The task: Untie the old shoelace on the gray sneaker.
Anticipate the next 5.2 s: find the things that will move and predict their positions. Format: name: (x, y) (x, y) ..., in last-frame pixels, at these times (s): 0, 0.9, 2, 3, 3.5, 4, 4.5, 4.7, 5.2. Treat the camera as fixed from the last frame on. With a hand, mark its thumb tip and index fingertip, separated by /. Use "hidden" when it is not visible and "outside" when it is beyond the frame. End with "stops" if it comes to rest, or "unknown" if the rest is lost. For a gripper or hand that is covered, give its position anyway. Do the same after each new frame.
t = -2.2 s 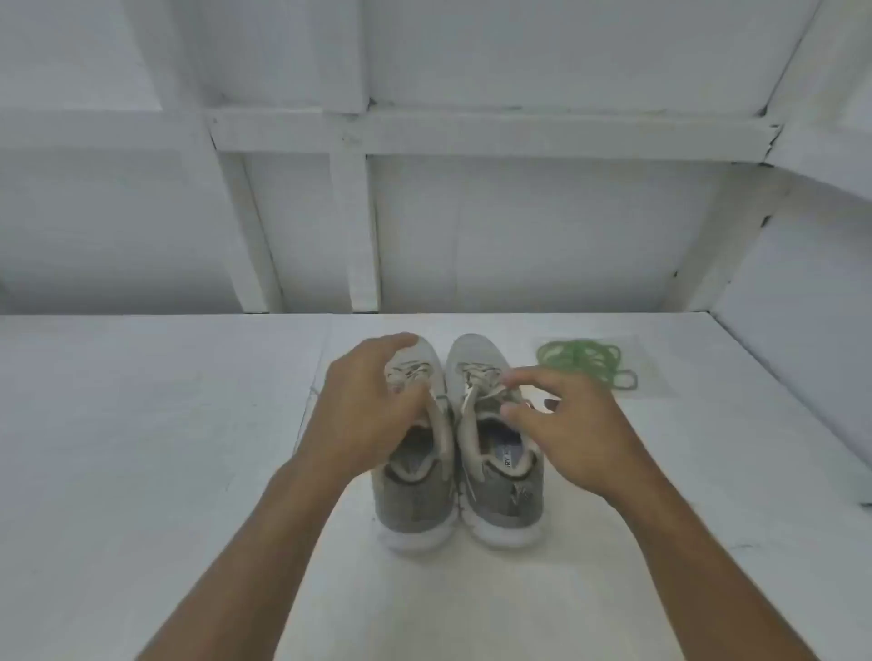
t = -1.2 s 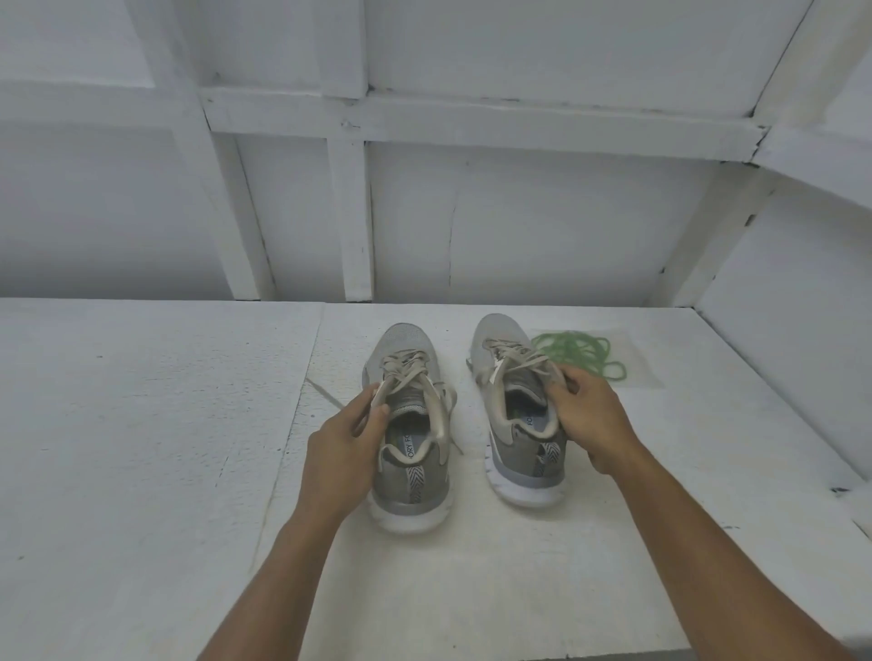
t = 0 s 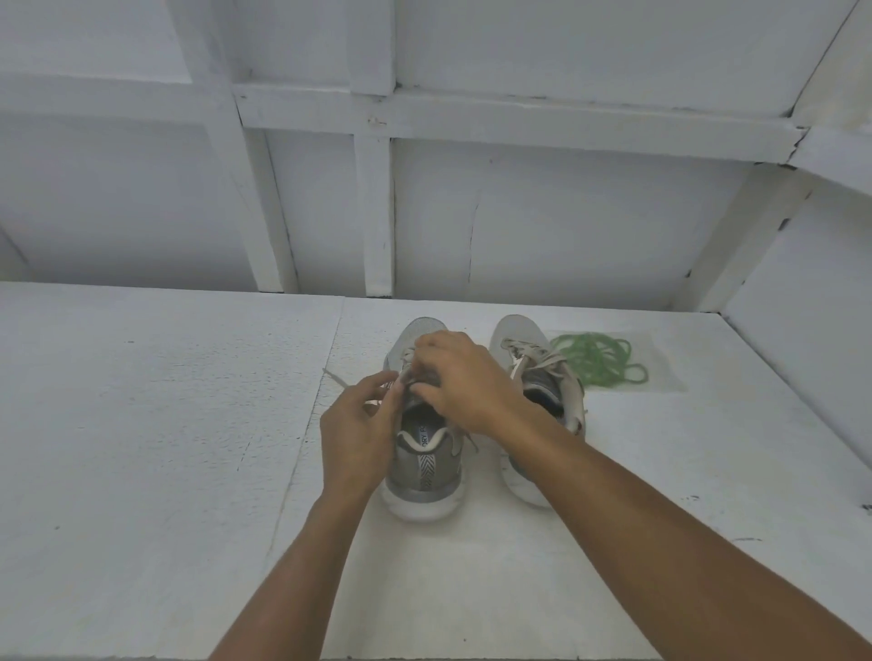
beige shoelace: (407, 364) (413, 364) (432, 359) (430, 361) (423, 357) (438, 358) (412, 357) (415, 361) (429, 361)
left hand: (400, 379)/(400, 373) (394, 373)/(396, 370) (396, 372)/(400, 370) (416, 366)/(418, 349) (388, 334)/(385, 340) (442, 373)/(450, 368) (344, 319)/(352, 321) (359, 353)/(362, 347) (413, 366)/(414, 361)
right hand: (409, 383)/(413, 373) (425, 361)/(422, 365) (463, 332)/(453, 331) (448, 365)/(457, 371) (462, 372)/(461, 390) (464, 371)/(463, 386) (464, 369)/(465, 386) (466, 371)/(464, 385) (443, 368)/(449, 355)

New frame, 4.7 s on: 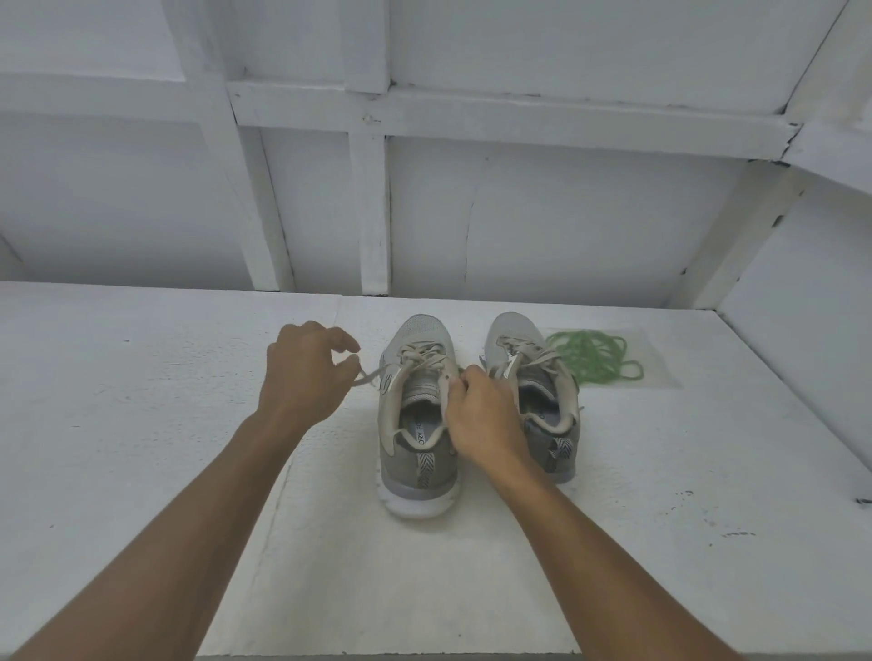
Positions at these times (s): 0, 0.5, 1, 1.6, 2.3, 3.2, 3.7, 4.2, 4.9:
beige shoelace: (410, 358) (424, 358) (400, 366) (425, 353) (431, 354) (435, 352) (429, 357) (437, 356) (436, 361)
left hand: (354, 350)/(357, 344) (407, 363)/(409, 358) (384, 363)/(395, 362) (385, 363)/(394, 362) (387, 363)/(395, 362) (389, 362)/(399, 363) (394, 361)/(403, 363) (437, 367)/(439, 361) (435, 360)/(444, 350)
right hand: (461, 367)/(460, 382) (437, 364)/(444, 352) (406, 361)/(406, 364) (461, 324)/(456, 321) (471, 312)/(462, 309) (487, 304)/(478, 309) (456, 330)/(449, 326) (451, 357)/(457, 372) (463, 359)/(463, 374)

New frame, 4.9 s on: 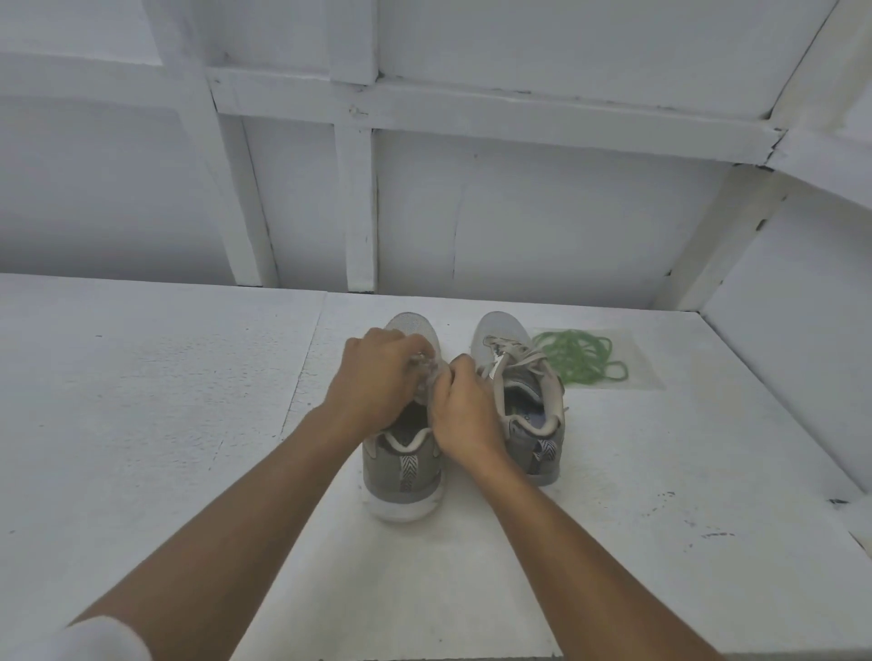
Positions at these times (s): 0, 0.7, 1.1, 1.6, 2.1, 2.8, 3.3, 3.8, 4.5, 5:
beige shoelace: (421, 361) (425, 363) (411, 352) (384, 344) (382, 355) (403, 354) (407, 351) (396, 354) (408, 350) (388, 361)
left hand: (419, 360)/(430, 349) (425, 358)/(428, 354) (391, 330)/(397, 331) (301, 294)/(306, 290) (283, 336)/(286, 330) (385, 358)/(395, 355) (365, 359)/(383, 360) (366, 359)/(384, 371) stops
right hand: (448, 360)/(448, 375) (449, 362)/(447, 375) (447, 360)/(446, 374) (449, 363)/(447, 376) (449, 363)/(448, 374) (411, 353)/(406, 345) (443, 318)/(440, 324) (408, 346)/(407, 352) (439, 319)/(432, 326) (397, 362)/(393, 358)

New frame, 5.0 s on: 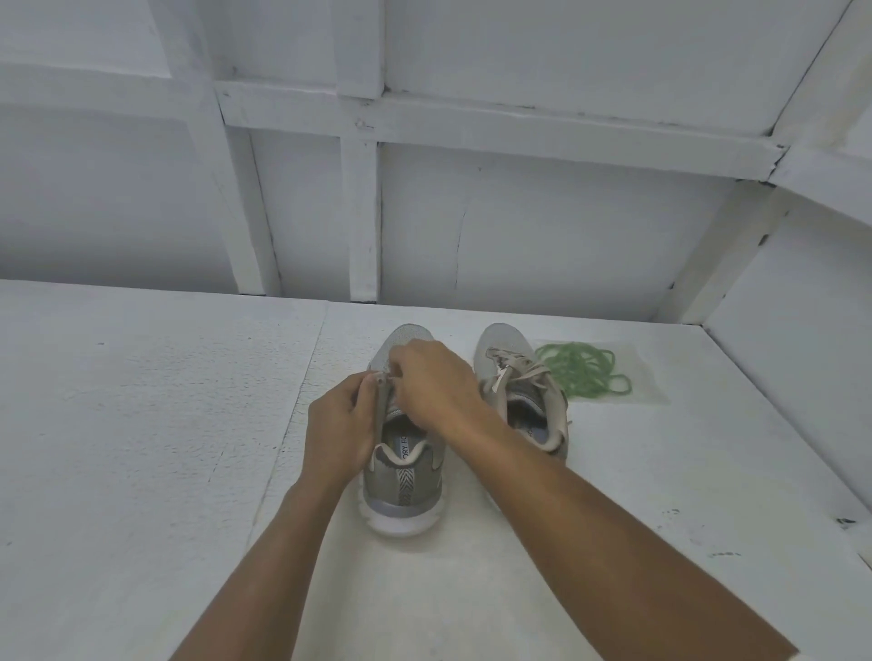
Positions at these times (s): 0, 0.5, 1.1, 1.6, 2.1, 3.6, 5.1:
beige shoelace: (391, 373) (413, 362) (433, 360) (419, 366) (425, 367) (429, 370) (407, 365)
left hand: (369, 372)/(389, 388) (371, 374)/(389, 385) (373, 372)/(388, 394) (385, 368)/(390, 356) (435, 367)/(422, 366) (431, 363)/(434, 361) (390, 365)/(397, 365)
right hand: (400, 374)/(396, 370) (448, 347)/(434, 348) (504, 307)/(490, 302) (455, 353)/(446, 356) (446, 366)/(449, 377) (454, 372)/(453, 383) (422, 359)/(414, 348)

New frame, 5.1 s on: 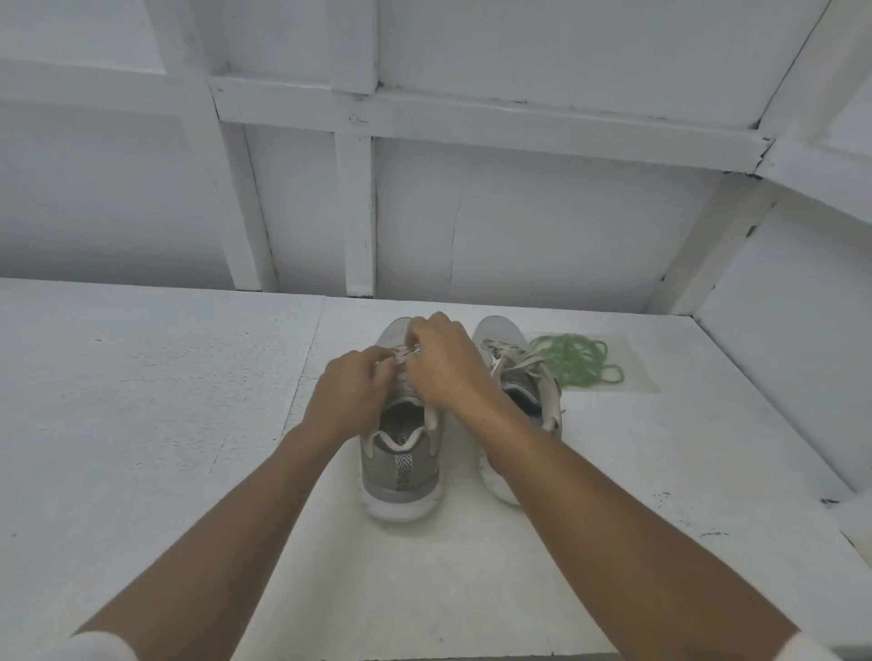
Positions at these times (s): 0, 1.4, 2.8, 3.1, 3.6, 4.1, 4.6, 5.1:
beige shoelace: (403, 356) (396, 355) (432, 354) (428, 357) (423, 353) (408, 353) (423, 354) (415, 353)
left hand: (387, 356)/(394, 357) (367, 355)/(376, 369) (366, 356)/(378, 369) (374, 355)/(386, 364) (416, 357)/(411, 363) (371, 342)/(371, 346) (419, 354)/(410, 358) (408, 341)/(405, 326)
right hand: (418, 349)/(411, 339) (412, 336)/(410, 319) (472, 297)/(466, 295) (466, 334)/(461, 336) (437, 359)/(435, 374) (450, 360)/(445, 367) stops

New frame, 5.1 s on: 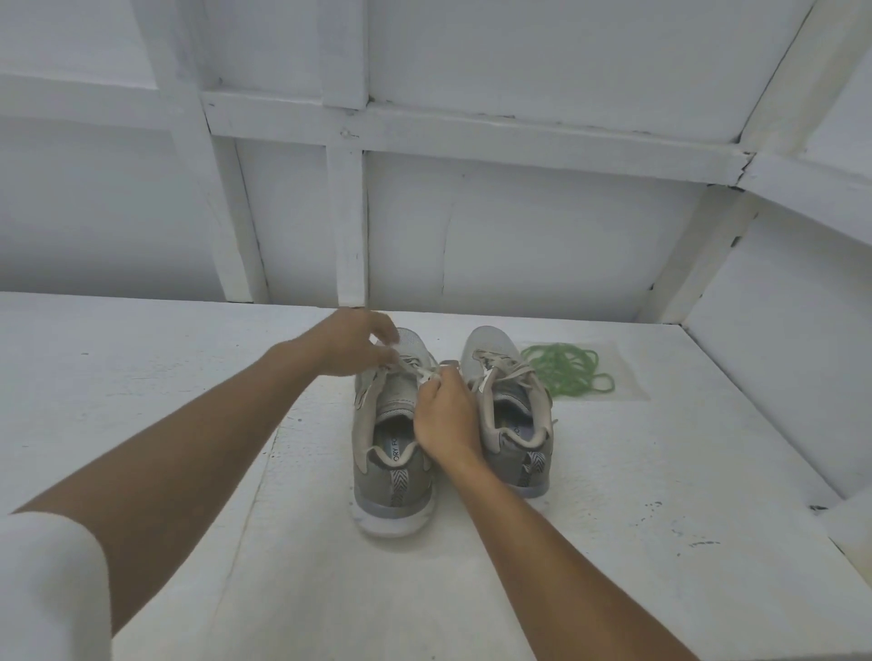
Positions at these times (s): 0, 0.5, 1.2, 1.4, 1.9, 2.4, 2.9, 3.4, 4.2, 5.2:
beige shoelace: (406, 364) (394, 354) (396, 364) (392, 353) (354, 351) (373, 373) (387, 366) (383, 368) (409, 362) (387, 368)
left hand: (399, 353)/(397, 337) (352, 302)/(356, 305) (390, 330)/(394, 335) (374, 296)/(368, 295) (304, 224)/(300, 226) (344, 376)/(342, 372) (382, 367)/(385, 371) (352, 369)/(376, 367) (356, 375)/(381, 370) (355, 376)/(380, 372)
right hand: (439, 374)/(435, 380) (440, 372)/(436, 379) (439, 373)/(434, 383) (440, 373)/(434, 383) (442, 375)/(436, 385) (435, 373)/(434, 380) (407, 352)/(393, 360) (408, 351)/(405, 346) (443, 320)/(449, 301) (390, 350)/(396, 330)

